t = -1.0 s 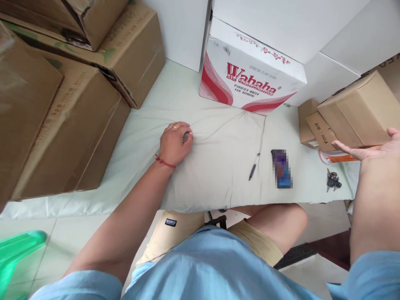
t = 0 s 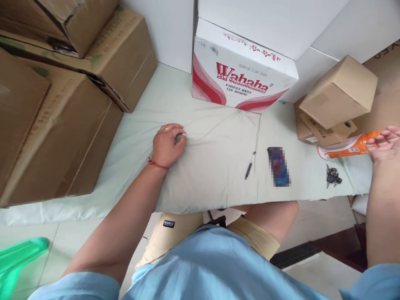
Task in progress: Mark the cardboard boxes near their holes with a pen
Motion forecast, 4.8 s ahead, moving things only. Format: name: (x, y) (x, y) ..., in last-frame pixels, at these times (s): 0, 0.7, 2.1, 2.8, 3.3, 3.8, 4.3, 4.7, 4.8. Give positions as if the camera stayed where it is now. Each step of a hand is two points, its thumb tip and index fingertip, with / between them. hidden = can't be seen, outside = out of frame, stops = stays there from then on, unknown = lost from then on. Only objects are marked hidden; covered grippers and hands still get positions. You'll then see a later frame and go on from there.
flat cardboard box with printed text: (329, 132) (329, 132) (333, 129) (230, 188) (209, 182) (210, 180) (215, 161) (215, 158) (211, 157)
long plain taped cardboard box: hidden (326, 96) (303, 102) stops
left hand: (184, 134)/(188, 136) (184, 134)/(188, 136) (184, 135)/(188, 136) (171, 118)/(182, 126) unknown

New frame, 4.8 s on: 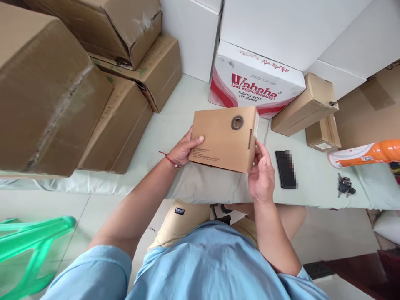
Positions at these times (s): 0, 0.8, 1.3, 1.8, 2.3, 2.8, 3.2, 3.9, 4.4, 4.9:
flat cardboard box with printed text: (225, 139) (227, 142) (228, 160) (224, 156) (220, 155) (232, 150) (228, 146) (223, 180) (224, 182) (221, 184)
pen with black grip: hidden hidden hidden hidden hidden hidden hidden (256, 166) (279, 178) (260, 175)
left hand: (204, 138)/(208, 124) (205, 153)/(206, 134) (202, 142)/(211, 128) (201, 139)/(204, 126) (197, 138)/(201, 122) (188, 142)/(197, 130) (180, 129)/(189, 135) (209, 152)/(212, 143) (220, 155)/(220, 150) (236, 153)/(230, 159)
right hand: (262, 156)/(256, 142) (254, 156)/(251, 151) (264, 157)/(267, 143) (258, 159)/(258, 154) (253, 159)/(253, 160) (264, 158)/(248, 159) (247, 170)/(251, 158) (255, 166)/(259, 170) (268, 166)/(271, 169) (247, 168)/(248, 172)

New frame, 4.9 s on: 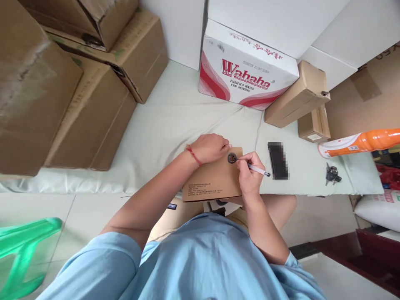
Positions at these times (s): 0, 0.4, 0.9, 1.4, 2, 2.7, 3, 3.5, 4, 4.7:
pen with black grip: (252, 167) (252, 167) (250, 168) (254, 169) (251, 166) (254, 166) (254, 168) (254, 170) (264, 176) (252, 164)
left hand: (229, 147)/(224, 153) (229, 145)/(223, 153) (228, 146)/(223, 153) (228, 146)/(223, 153) (228, 146)/(223, 152) (228, 146)/(224, 152) (228, 146)/(224, 152) (228, 146)/(224, 152) (228, 147)/(224, 152) (219, 199)/(220, 190)
right hand: (240, 161)/(241, 165) (239, 158)/(240, 161) (237, 160)/(237, 165) (242, 161)/(242, 165) (240, 157)/(240, 160) (243, 160)/(244, 163) (244, 162)/(245, 166) (241, 164)/(243, 169) (262, 166)/(261, 163) (268, 165)/(284, 162)

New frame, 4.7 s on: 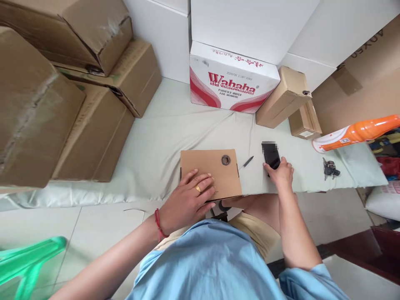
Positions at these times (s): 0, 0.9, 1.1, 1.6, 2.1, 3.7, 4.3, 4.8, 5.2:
flat cardboard box with printed text: (211, 173) (206, 172) (202, 170) (209, 172) (212, 175) (164, 101) (158, 88) (167, 97) (170, 112)
black smartphone: (271, 157) (247, 177) (238, 176) (251, 171) (282, 168) stops
left hand: (215, 200)/(215, 192) (213, 198)/(215, 189) (213, 198)/(215, 188) (213, 201)/(215, 192) (163, 176)/(167, 175) (179, 118)/(159, 118) (172, 108)/(153, 111) (179, 111)/(175, 117) (181, 118)/(177, 123)
right hand: (264, 164)/(280, 160) (235, 189)/(255, 173) (223, 189)/(244, 171) (239, 184)/(260, 168) (274, 175)/(288, 169) (220, 200)/(216, 199) (219, 201)/(214, 204) stops

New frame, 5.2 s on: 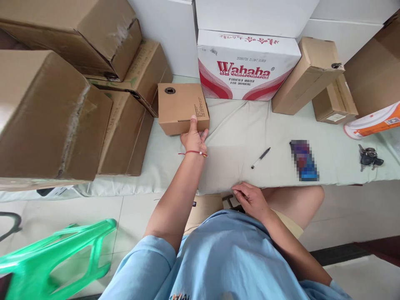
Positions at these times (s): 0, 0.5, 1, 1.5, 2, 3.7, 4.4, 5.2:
flat cardboard box with printed text: (182, 107) (181, 103) (177, 91) stops
long plain taped cardboard box: (307, 75) (307, 75) (307, 75) (299, 79) (329, 93) (214, 158) (215, 158) (228, 164)
left hand: (193, 113)/(190, 118) (186, 108)/(189, 120) (200, 119)/(198, 120) (211, 142)/(212, 140) (211, 141)/(212, 139) (182, 186)/(189, 177) (176, 188)/(192, 187) (183, 175)/(191, 169)
right hand: (235, 191)/(229, 192) (235, 190)/(229, 192) (249, 179)/(243, 176) (323, 47)/(340, 61) (363, 105)/(370, 92) (256, 183)/(256, 164) (256, 187)/(261, 166) (264, 173)/(258, 164)

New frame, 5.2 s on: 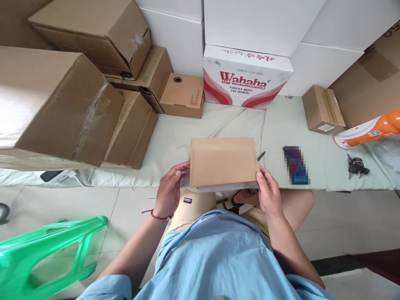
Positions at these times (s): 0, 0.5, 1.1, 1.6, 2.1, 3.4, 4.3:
long plain taped cardboard box: (224, 162) (232, 156) (217, 158) (230, 159) (233, 129) (223, 132) (221, 132)
pen with black grip: (261, 157) hidden hidden hidden hidden (318, 123) (227, 96)
left hand: (182, 169)/(189, 165) (215, 206)/(211, 174) (189, 176)/(186, 163) (174, 177)/(190, 165) (209, 162)/(209, 161) (226, 164)/(224, 146) (228, 158)/(223, 148)
right hand: (257, 173)/(252, 166) (272, 173)/(263, 166) (250, 200)/(252, 184) (265, 185)/(277, 165) (254, 158)/(238, 143) (301, 114)/(311, 121) (207, 100)/(216, 109)

